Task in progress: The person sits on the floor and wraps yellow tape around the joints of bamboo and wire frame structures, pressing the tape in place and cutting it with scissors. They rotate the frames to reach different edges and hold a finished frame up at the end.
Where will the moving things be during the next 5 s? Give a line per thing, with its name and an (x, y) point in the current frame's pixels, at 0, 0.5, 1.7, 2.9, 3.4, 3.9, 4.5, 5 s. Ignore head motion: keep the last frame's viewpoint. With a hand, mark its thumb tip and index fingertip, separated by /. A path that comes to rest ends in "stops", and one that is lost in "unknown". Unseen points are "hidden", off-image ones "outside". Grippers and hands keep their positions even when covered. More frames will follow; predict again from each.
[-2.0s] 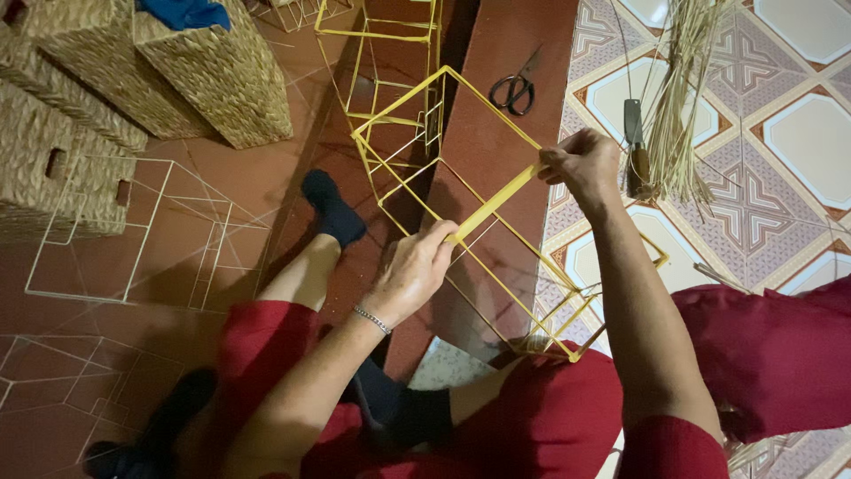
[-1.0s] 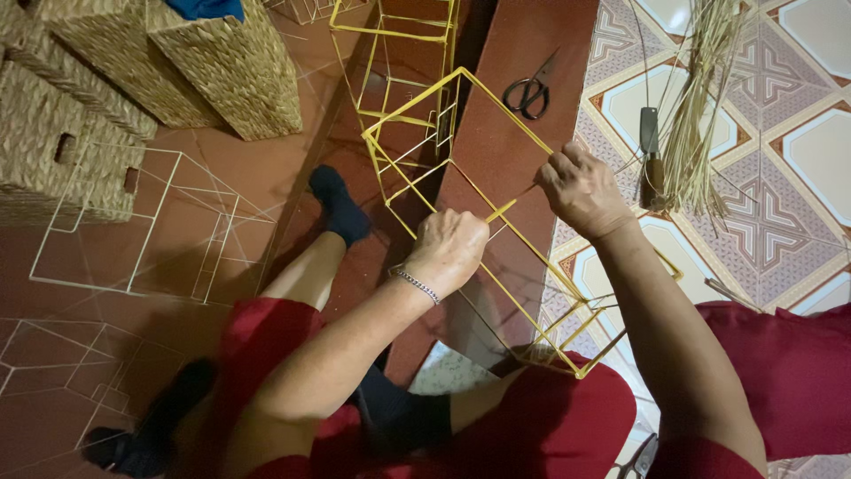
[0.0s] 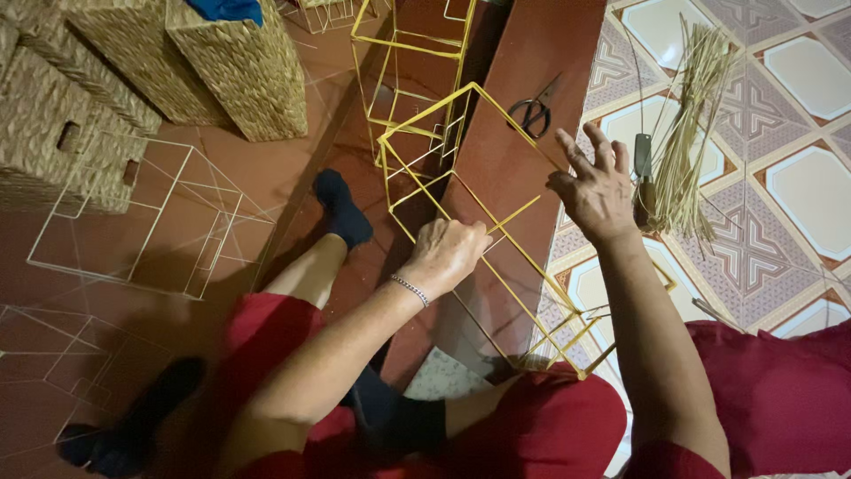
yellow-taped wire box frame: (512, 232) (516, 234) (508, 215) (511, 245) (514, 242) stops
roll of yellow tape: hidden (447, 277) (486, 239) (481, 225) (409, 220) (397, 216) (384, 211) (387, 212)
left hand: (491, 238)/(472, 243) (461, 293)/(452, 242) (451, 241)/(465, 260) (500, 200)/(484, 215) (445, 215)/(421, 199) (442, 216)/(432, 196) (448, 222)/(439, 217) (452, 226)/(442, 223)
right hand: (553, 186)/(555, 188) (491, 249)/(485, 233) (584, 184)/(589, 183) (584, 237)/(584, 244) (594, 239)/(594, 244) (595, 244)/(605, 242) (579, 248)/(589, 249) (550, 236)/(553, 218)

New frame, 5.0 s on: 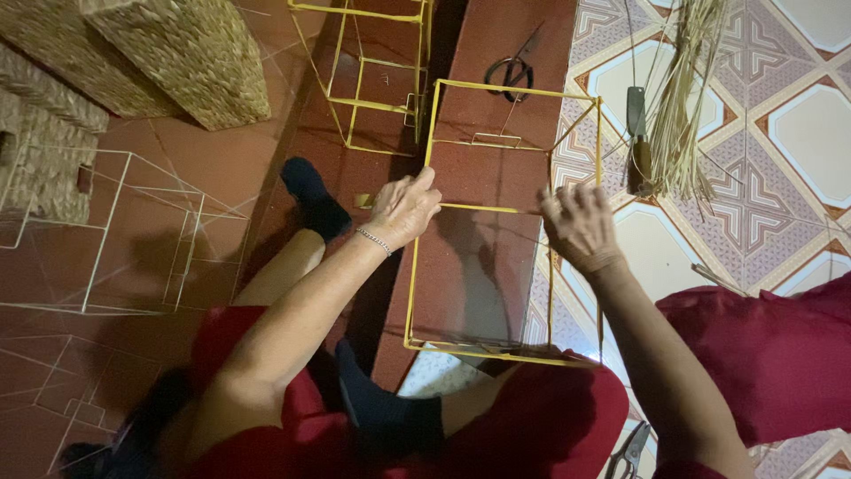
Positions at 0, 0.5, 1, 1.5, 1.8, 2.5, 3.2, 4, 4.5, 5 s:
yellow-taped wire box frame: (508, 222) (506, 221) (506, 222) (506, 225) (509, 223) (515, 217) (544, 216) (544, 216) (525, 186) (536, 206)
roll of yellow tape: (364, 201) hidden hidden hidden hidden hidden (436, 234) (453, 242) (516, 166) (537, 181)
left hand: (436, 209)/(425, 207) (434, 206)/(429, 206) (432, 200)/(427, 205) (431, 208)/(418, 211) (433, 205)/(425, 207) (441, 210)/(433, 209) (427, 226)/(432, 214) (455, 229)/(443, 251) (485, 151)/(502, 167) (555, 155)/(547, 168)
right hand: (541, 211)/(543, 192) (516, 216)/(515, 210) (549, 222)/(552, 215) (558, 221)/(576, 219) (564, 222)/(581, 210) (587, 204)/(601, 203) (489, 224)/(489, 214) (475, 213)/(491, 214) (596, 132)/(596, 142) (601, 172)/(603, 176)

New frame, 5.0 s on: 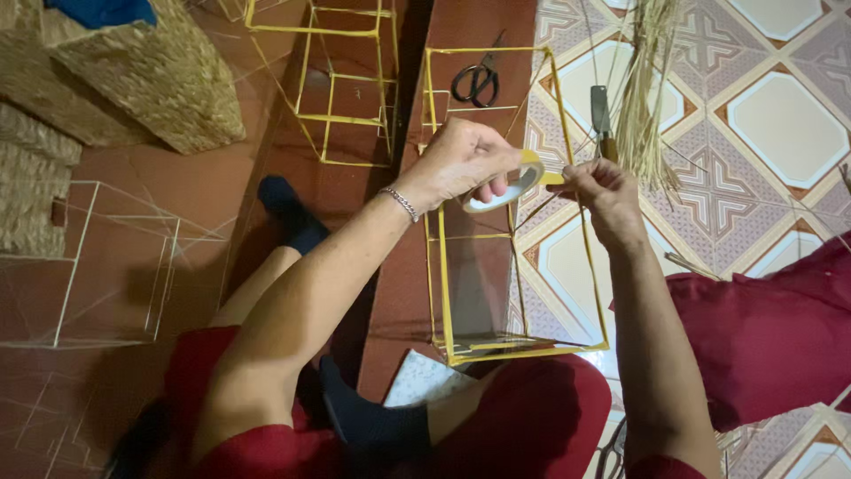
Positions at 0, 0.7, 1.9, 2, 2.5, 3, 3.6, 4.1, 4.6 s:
yellow-taped wire box frame: (508, 206) (507, 206) (507, 207) (509, 206) (500, 210) (516, 222) (503, 211) (515, 214) (525, 205)
roll of yellow tape: (505, 182) hidden (375, 175) (375, 174) hidden hidden hidden (444, 233) (459, 241)
scissors with wide steel blades: (613, 451) (613, 451) (613, 451) (613, 451) (613, 451) (613, 451) (613, 451) (598, 454) (688, 444)
left hand: (520, 155)/(515, 169) (449, 184)/(409, 167) (444, 174)/(445, 170) (450, 177)/(444, 175) (460, 186)/(443, 182) (455, 190)/(434, 188) (453, 186)/(432, 193) (455, 205)/(452, 178) (472, 218)/(464, 212)
right hand: (570, 169)/(573, 173) (566, 168)/(568, 174) (551, 170)/(564, 173) (560, 178)/(556, 181) (484, 188)/(477, 182) (557, 185)/(577, 182) (680, 312)/(680, 315) (582, 468)/(601, 470) (675, 428)/(685, 420)

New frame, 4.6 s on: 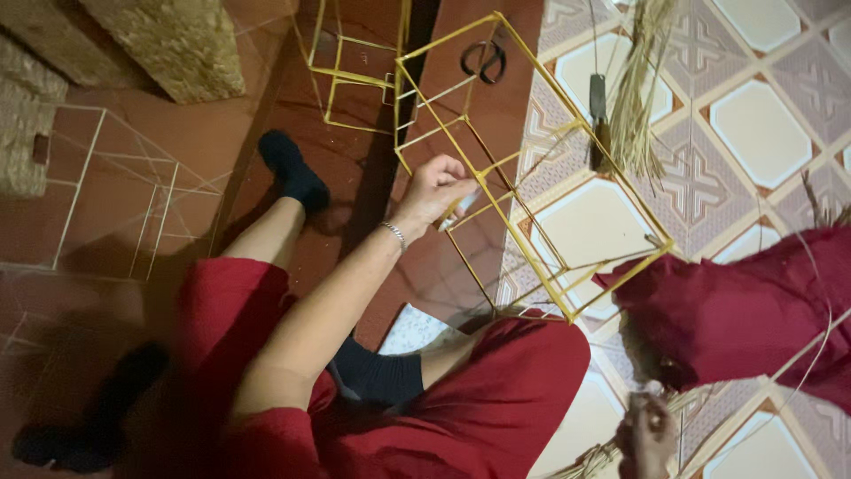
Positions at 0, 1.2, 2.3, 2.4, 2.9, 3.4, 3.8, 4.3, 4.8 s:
yellow-taped wire box frame: (525, 173) (527, 172) (525, 170) (525, 170) (525, 170) (525, 170) (523, 174) (529, 157) (387, 152)
roll of yellow tape: (457, 208) (481, 212) (361, 270) (348, 270) (336, 270) (335, 269) (342, 260) (330, 260) (264, 310)
scissors with wide steel blades: (648, 406) (514, 216) (669, 361) (637, 404) (586, 408) (575, 420) (575, 420) (575, 420) hidden
left hand: (472, 185)/(464, 180) (495, 184)/(494, 186) (364, 249)/(364, 246) (347, 245)/(347, 245) (329, 245)/(326, 242) (332, 241)/(329, 236) (350, 237)/(344, 229) (327, 231)/(325, 225) (230, 302)/(239, 295)
right hand: (637, 395)/(646, 389) (526, 189)/(533, 230) (692, 355)/(683, 367) (632, 372)/(646, 382) (574, 404)/(593, 401) (653, 186)/(673, 164) (580, 99)/(596, 81) (623, 99)/(622, 110) (550, 147)/(528, 180)

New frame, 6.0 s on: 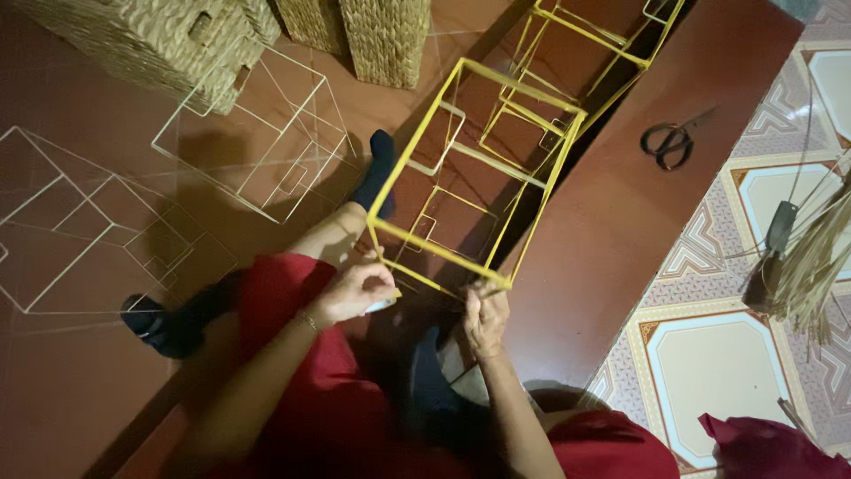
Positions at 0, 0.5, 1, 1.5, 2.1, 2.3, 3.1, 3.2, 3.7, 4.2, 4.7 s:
yellow-taped wire box frame: (468, 186) (470, 193) (470, 193) (470, 193) (488, 157) (494, 128) (447, 183) (447, 183) (447, 183) (447, 183) (454, 183)
roll of yellow tape: (380, 301) (371, 312) (436, 319) (412, 292) (385, 220) (368, 155) (344, 246) (368, 246) (403, 275) (386, 257) (366, 187)
left hand: (400, 291)/(391, 290) (369, 312)/(369, 304) (441, 318)/(440, 314) (425, 281)/(419, 280) (409, 196)/(404, 199) (381, 132)/(378, 128) (344, 224)/(352, 222) (369, 227)/(379, 218) (409, 280)/(424, 264) (354, 275)/(370, 262) (394, 174)/(362, 162)
right hand: (472, 291)/(470, 288) (521, 295)/(517, 285) (584, 133)/(599, 104) (588, 114)/(608, 88) (603, 142)/(590, 152) (602, 142)/(586, 144) (429, 274)/(424, 268) (444, 275)/(448, 277) (435, 273)/(437, 265) (454, 236)/(454, 236) (507, 160)/(511, 167)

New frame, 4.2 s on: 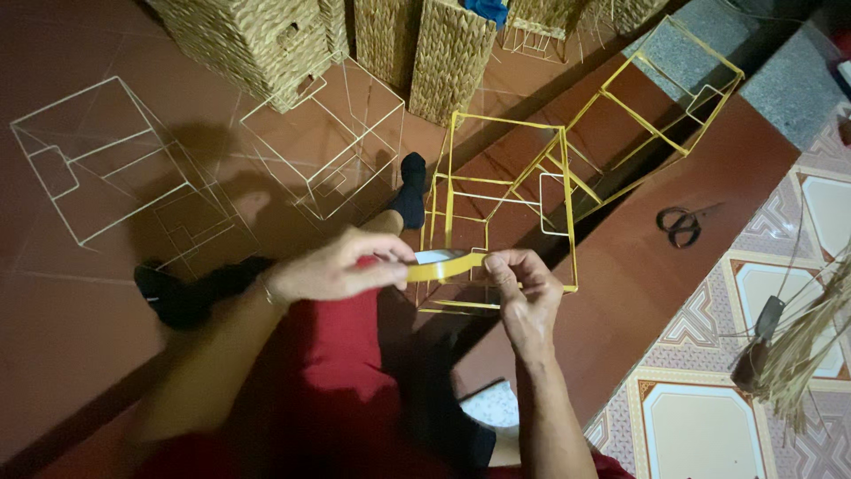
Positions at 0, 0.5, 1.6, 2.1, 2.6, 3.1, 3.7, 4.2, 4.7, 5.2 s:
yellow-taped wire box frame: (500, 213) (500, 216) (500, 220) (499, 219) (496, 223) (489, 223) (492, 219) (416, 203) (499, 201) (467, 184)
roll of yellow tape: (436, 265) (417, 203) hidden (390, 190) hidden hidden hidden (348, 202) (435, 217) (400, 207)
left hand: (406, 275)/(419, 267) (446, 196)/(418, 180) (451, 195)/(448, 199) (444, 201)/(448, 194) (455, 202)/(447, 204) (455, 207)/(439, 201) (455, 198)/(440, 193) (359, 190)/(348, 203) (460, 184)/(441, 185) (413, 174)/(402, 164)
right hand: (494, 261)/(492, 262) (547, 206)/(550, 212) (534, 206)/(552, 203) (526, 213)/(529, 208) (496, 214)/(481, 191) (528, 205)/(521, 195) (496, 215)/(509, 200) (599, 323)/(584, 320) (562, 389)/(551, 386) outside

